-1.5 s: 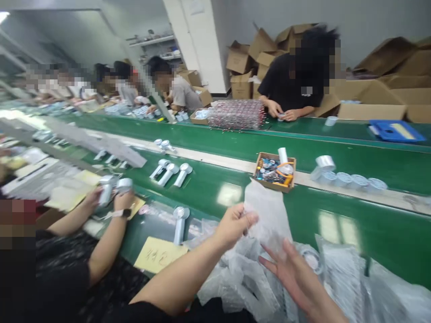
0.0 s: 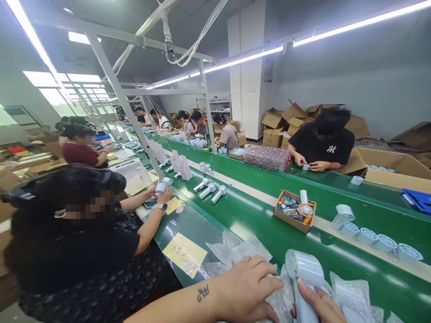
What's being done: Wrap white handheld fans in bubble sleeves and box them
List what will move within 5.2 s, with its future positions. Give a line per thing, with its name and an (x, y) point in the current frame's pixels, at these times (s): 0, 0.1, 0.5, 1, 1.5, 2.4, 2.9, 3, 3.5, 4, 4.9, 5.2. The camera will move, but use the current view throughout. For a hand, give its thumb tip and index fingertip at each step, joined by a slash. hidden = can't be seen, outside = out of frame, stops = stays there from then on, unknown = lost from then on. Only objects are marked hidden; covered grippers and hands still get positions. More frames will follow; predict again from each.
bubble sleeve: (279, 296) (281, 301) (270, 270) (291, 271) (323, 314) outside outside outside outside stops
bunch of empty bubble sleeves: (236, 256) (236, 256) (236, 256) (236, 256) (236, 256) (236, 256) (236, 256) (236, 256) (254, 273) (266, 289) outside (283, 310)
left hand: (276, 313)/(278, 287) (279, 319)/(281, 291) (257, 251)/(257, 255) (283, 301)/(288, 304) (301, 318)/outside outside (226, 313)/(239, 289) (235, 312)/(244, 299) (260, 275)/(250, 286) (249, 264)/(247, 248) (258, 275)/(259, 275) (260, 278)/(263, 263)

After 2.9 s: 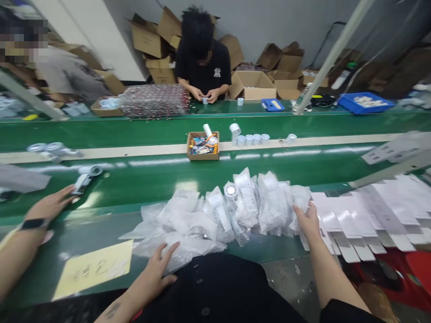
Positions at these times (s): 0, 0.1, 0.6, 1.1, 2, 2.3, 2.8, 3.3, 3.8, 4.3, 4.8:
white handheld fan: (300, 206) (298, 207) (289, 214) stops
bubble sleeve: (300, 206) (298, 207) (289, 214) stops
bunch of empty bubble sleeves: (181, 229) (181, 229) (172, 230) (186, 233) (212, 256) (202, 235) (207, 247) (215, 247) (193, 240) (196, 239) (218, 251)
left hand: (169, 272)/(175, 245) (175, 264)/(181, 247) (173, 231)/(168, 246) (157, 233)/(156, 218) (179, 227)/(181, 226) (174, 233)/(174, 218) (176, 261)/(188, 245) (170, 204)/(170, 205) (172, 227)/(174, 207) (171, 230)/(179, 228) (178, 204)/(172, 202)
right hand: (295, 205)/(306, 201) (290, 207)/(300, 203) (257, 213)/(265, 188) (208, 230)/(209, 235) (206, 240)/(212, 243) (201, 221)/(201, 222) (208, 230)/(209, 211) (212, 237)/(210, 227) (197, 246)/(192, 248) (201, 227)/(189, 219) (218, 236)/(214, 233)

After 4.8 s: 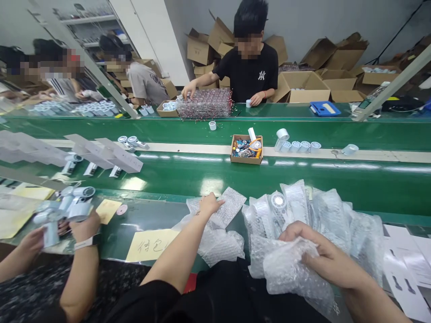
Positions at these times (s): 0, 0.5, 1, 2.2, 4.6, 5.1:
bunch of empty bubble sleeves: (288, 266) (280, 259) (277, 245) (267, 279) (337, 272) (284, 266)
left hand: (223, 201)/(217, 198) (241, 215)/(243, 208) (248, 243)/(250, 238) (182, 221)/(174, 216) (224, 231)/(224, 230) unknown
right hand: (293, 251)/(285, 246) (278, 243)/(275, 241) (291, 240)/(282, 229) (270, 270)/(262, 271) (331, 231)/(322, 230) (281, 246)/(274, 237)

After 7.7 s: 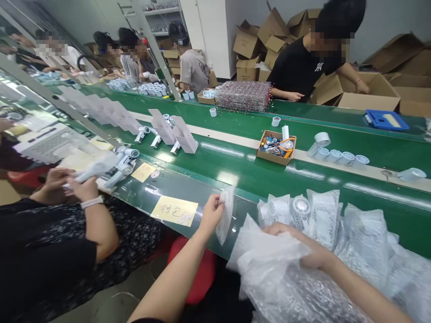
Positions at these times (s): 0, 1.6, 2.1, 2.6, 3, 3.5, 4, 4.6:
bunch of empty bubble sleeves: (283, 274) (271, 236) (238, 233) (239, 222) (241, 225) (239, 223) (237, 224) (237, 218)
left hand: (223, 204)/(224, 199) (210, 210)/(219, 202) (239, 241)/(231, 223) unknown
right hand: (275, 259)/(267, 248) (273, 214)/(274, 186) (245, 212)/(249, 199) (231, 229)/(233, 211) (256, 232)/(258, 217) (271, 224)/(285, 211) (234, 234)/(235, 220) (304, 205)/(316, 194)

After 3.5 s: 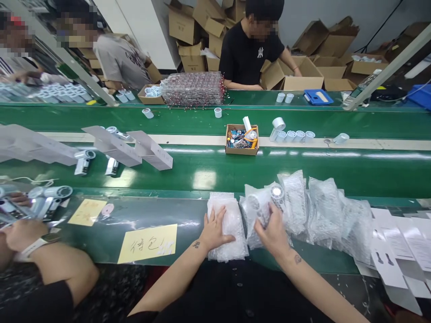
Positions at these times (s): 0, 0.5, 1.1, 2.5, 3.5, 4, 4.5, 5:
bubble-wrapped white fan: (294, 202) (294, 202) (292, 201) (160, 162) (292, 145) (340, 141) stops
bubble-wrapped white fan: hidden hidden hidden (275, 208) (275, 208) (276, 207) (147, 214) (155, 224)
small white carton: (152, 151) (152, 151) (152, 151) (216, 173) (269, 153) (292, 159) stops
small white carton: (114, 146) (114, 146) (114, 146) (114, 146) (114, 146) (114, 146) (114, 146) (149, 148)
left hand: (233, 239)/(226, 208) (217, 216)/(214, 203) (242, 216)/(243, 214) (163, 178)/(157, 176) (270, 196)/(267, 200) (275, 203)/(270, 202) (141, 221)/(137, 219) (140, 227)/(142, 229)
right hand: (256, 219)/(264, 203) (224, 242)/(221, 227) (278, 190)/(285, 177) (216, 173)/(210, 158) (281, 160)/(279, 144) (268, 173)/(265, 162) (154, 162)/(151, 150) (164, 158)/(157, 145)

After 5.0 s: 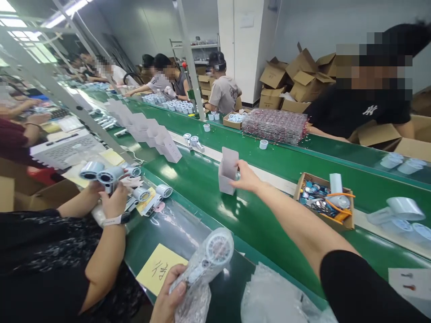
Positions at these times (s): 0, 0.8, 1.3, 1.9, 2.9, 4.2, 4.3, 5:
bubble-wrapped white fan: (202, 274) (395, 260) (367, 250) hidden outside hidden hidden hidden
small white carton: (411, 292) (411, 292) (411, 292) (411, 292) (411, 292) (411, 292) (411, 292) outside
small white carton: (228, 171) (354, 263) (359, 250) (368, 256) (383, 250) stops
left hand: (190, 275)/(187, 268) (374, 265)/(382, 255) (379, 278)/(385, 260) (376, 267)/(372, 264) outside unknown
right hand: (233, 184)/(233, 168) (363, 274)/(358, 242) (371, 279)/(368, 245) (384, 285)/(382, 250) outside unknown

